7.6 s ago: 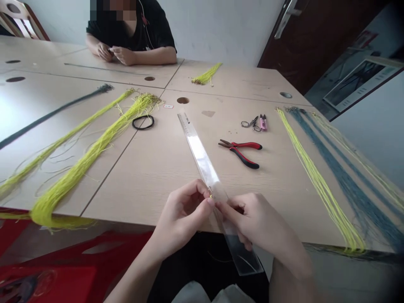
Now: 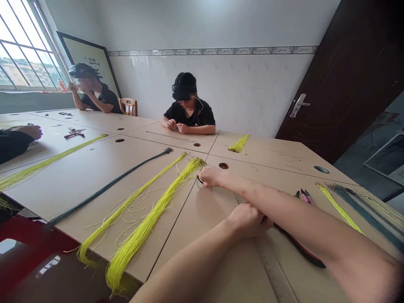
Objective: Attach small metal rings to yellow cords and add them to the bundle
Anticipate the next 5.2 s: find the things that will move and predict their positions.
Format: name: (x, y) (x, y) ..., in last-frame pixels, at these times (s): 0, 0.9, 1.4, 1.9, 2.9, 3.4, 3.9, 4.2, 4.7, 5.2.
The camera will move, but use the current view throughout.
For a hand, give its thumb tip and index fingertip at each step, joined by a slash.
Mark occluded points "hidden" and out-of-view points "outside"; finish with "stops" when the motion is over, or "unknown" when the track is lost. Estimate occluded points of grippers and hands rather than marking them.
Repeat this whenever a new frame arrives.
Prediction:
black elastic hair tie: (201, 178) (200, 179) (201, 178) (215, 179) (215, 177) (210, 176) stops
yellow cord with small metal hook: hidden (234, 176) (235, 176) (262, 228) (243, 181) (352, 113) outside outside outside outside
right hand: (202, 186)/(203, 182) (200, 180)/(203, 177) (202, 176)/(204, 176) (214, 171)/(215, 172) (227, 149)/(226, 148) unknown

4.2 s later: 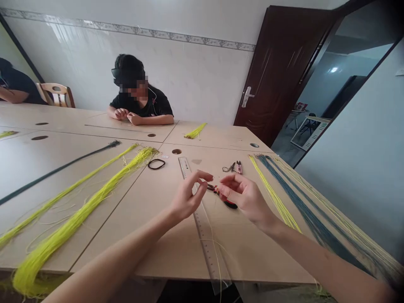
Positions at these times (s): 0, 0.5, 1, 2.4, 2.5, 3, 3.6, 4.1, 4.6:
yellow cord with small metal hook: (210, 227) (222, 232) (213, 231) (214, 224) (214, 224) (213, 220) (213, 221) (215, 223) (217, 228)
left hand: (204, 181)/(211, 179) (218, 190)/(220, 195) (212, 189)/(209, 200) (210, 184)/(211, 187) (209, 184)/(209, 188) (206, 181)/(206, 184) (209, 182)/(207, 188) (209, 182)/(209, 188) (213, 186)/(212, 194)
right hand: (218, 186)/(219, 184) (221, 191)/(221, 192) (214, 197)/(214, 195) (207, 191)/(206, 192) (207, 192)/(207, 193) (209, 190)/(211, 193) (208, 189)/(208, 193) (212, 187)/(211, 193) (213, 185)/(213, 189)

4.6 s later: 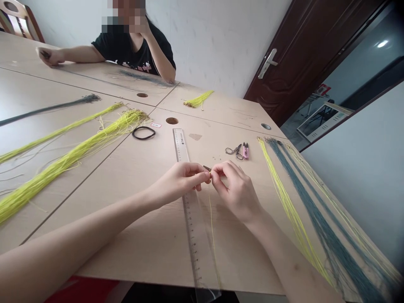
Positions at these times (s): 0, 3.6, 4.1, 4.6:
yellow cord with small metal hook: (212, 231) (187, 224) (187, 227) (182, 237)
left hand: (213, 175)/(211, 184) (165, 132)/(166, 136) (168, 134)/(169, 139) (190, 151)/(186, 159)

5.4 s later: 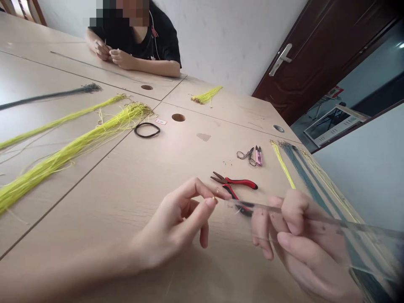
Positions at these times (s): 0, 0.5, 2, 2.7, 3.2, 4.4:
clear plastic ruler: (328, 231) (313, 244) (296, 237) (298, 237) (301, 237) (207, 211)
yellow cord with small metal hook: (215, 200) (182, 262) (181, 270) (180, 271) (180, 272) (185, 259)
left hand: (214, 197)/(210, 209) (216, 200)/(213, 211) (220, 217)/(229, 225) (219, 220)/(225, 230) (221, 217)/(224, 226) (219, 194)/(216, 203)
right hand: (274, 227)/(299, 240) (232, 232)/(234, 218) (263, 230)/(269, 232) (265, 232)/(273, 233) (265, 232)/(272, 232) (208, 227)/(227, 251)

